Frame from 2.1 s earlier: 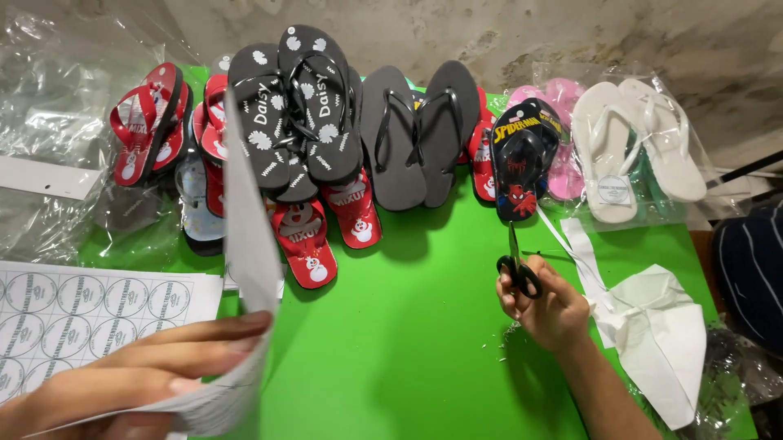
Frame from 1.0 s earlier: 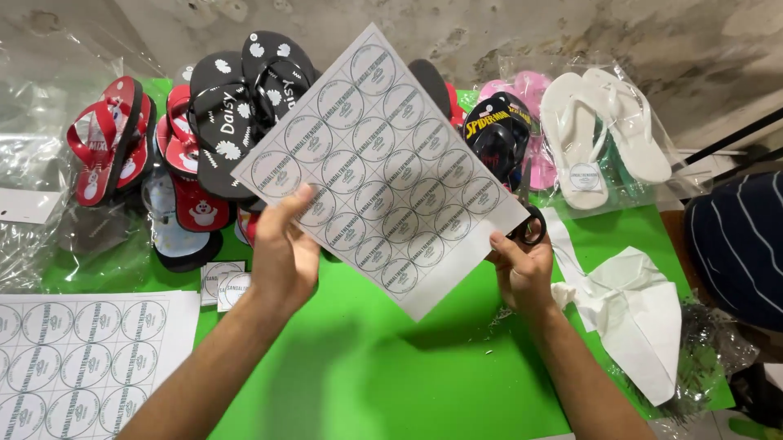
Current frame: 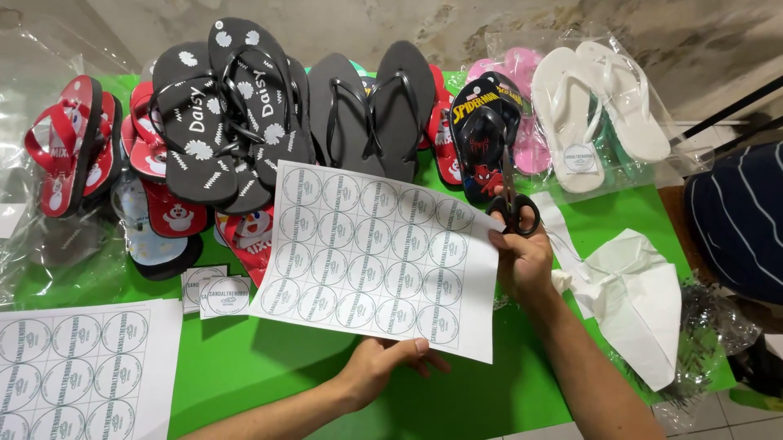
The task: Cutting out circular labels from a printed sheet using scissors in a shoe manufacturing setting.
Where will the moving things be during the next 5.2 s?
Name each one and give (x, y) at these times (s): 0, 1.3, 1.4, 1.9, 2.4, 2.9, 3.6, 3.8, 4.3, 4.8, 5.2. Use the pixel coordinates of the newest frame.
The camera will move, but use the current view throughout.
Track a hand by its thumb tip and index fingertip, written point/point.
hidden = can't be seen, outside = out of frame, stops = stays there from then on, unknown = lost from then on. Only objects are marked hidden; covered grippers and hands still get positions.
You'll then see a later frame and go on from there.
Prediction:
printed sheet of circular labels: (380, 260) (301, 176) (300, 181) (305, 185) (331, 190) (323, 189) (308, 190) (301, 198) (286, 202) (299, 198) (300, 199)
black-handled scissors: (511, 203) (475, 184) (470, 190) (479, 214) (482, 216) (468, 228) (445, 254) (432, 265) stops
left hand: (425, 343)/(438, 364) (389, 208)/(407, 214) (386, 206)/(402, 210) (395, 211)/(414, 243) (409, 233)/(420, 243) (418, 230)/(429, 253) (408, 220)/(426, 250) (407, 214)/(411, 249) (398, 212)/(402, 248) (411, 223)/(419, 256) (412, 224)/(418, 256)
right hand: (495, 232)/(507, 203) (501, 189)/(472, 172) (497, 192)/(463, 179) (472, 234)/(472, 204) (457, 234)/(469, 213) (446, 243)/(455, 226) (438, 270)/(434, 258) (431, 286)/(422, 275) (426, 282)/(421, 271) (425, 282)/(422, 266) (420, 277)/(423, 261)

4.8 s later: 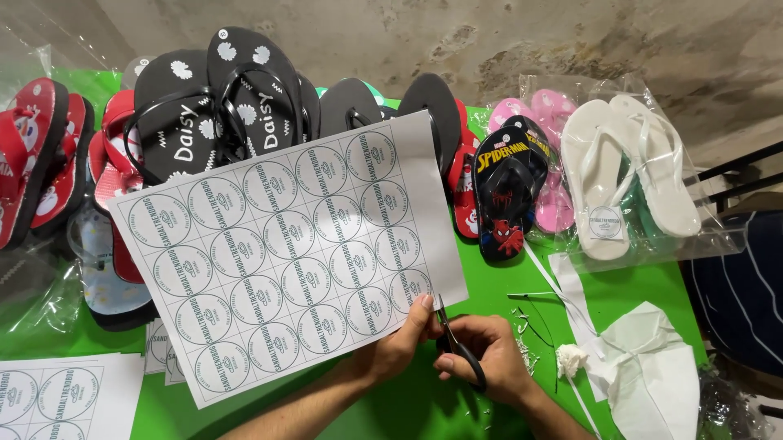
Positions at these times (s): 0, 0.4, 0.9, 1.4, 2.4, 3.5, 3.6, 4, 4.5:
printed sheet of circular labels: (300, 253) (300, 255) (299, 254) (297, 256) (300, 264) stops
left hand: (429, 298)/(433, 335) (430, 299)/(432, 334) (430, 300)/(432, 334) (429, 299)/(432, 335) (427, 297)/(431, 281) (430, 298)/(436, 292) (429, 298)/(430, 297) (426, 297)/(421, 289) (426, 297)/(423, 300)

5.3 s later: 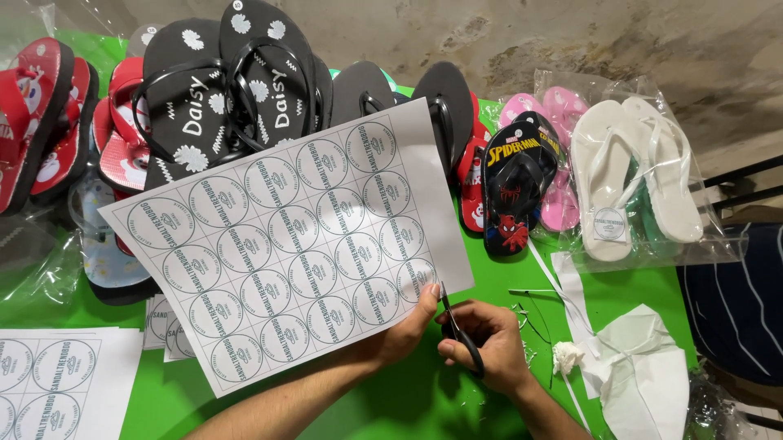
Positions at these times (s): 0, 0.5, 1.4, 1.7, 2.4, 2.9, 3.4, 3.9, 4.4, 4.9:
left hand: (434, 285)/(436, 288) (437, 285)/(437, 293) (437, 287)/(428, 310) (436, 288)/(428, 307) (427, 285)/(420, 305) (437, 294)/(420, 331) stops

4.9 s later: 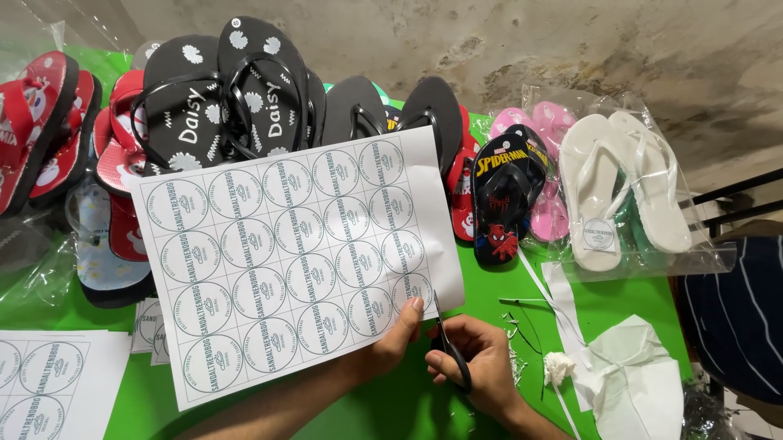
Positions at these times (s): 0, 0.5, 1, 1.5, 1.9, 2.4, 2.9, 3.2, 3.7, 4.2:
printed sheet of circular labels: (301, 258) (301, 258) (300, 257) (309, 248) (311, 252) (318, 253) stops
left hand: (423, 304)/(406, 340) (423, 304)/(407, 341) (422, 305)/(407, 340) (404, 292)/(403, 325) (407, 291)/(415, 320) (413, 299)/(414, 338) stops

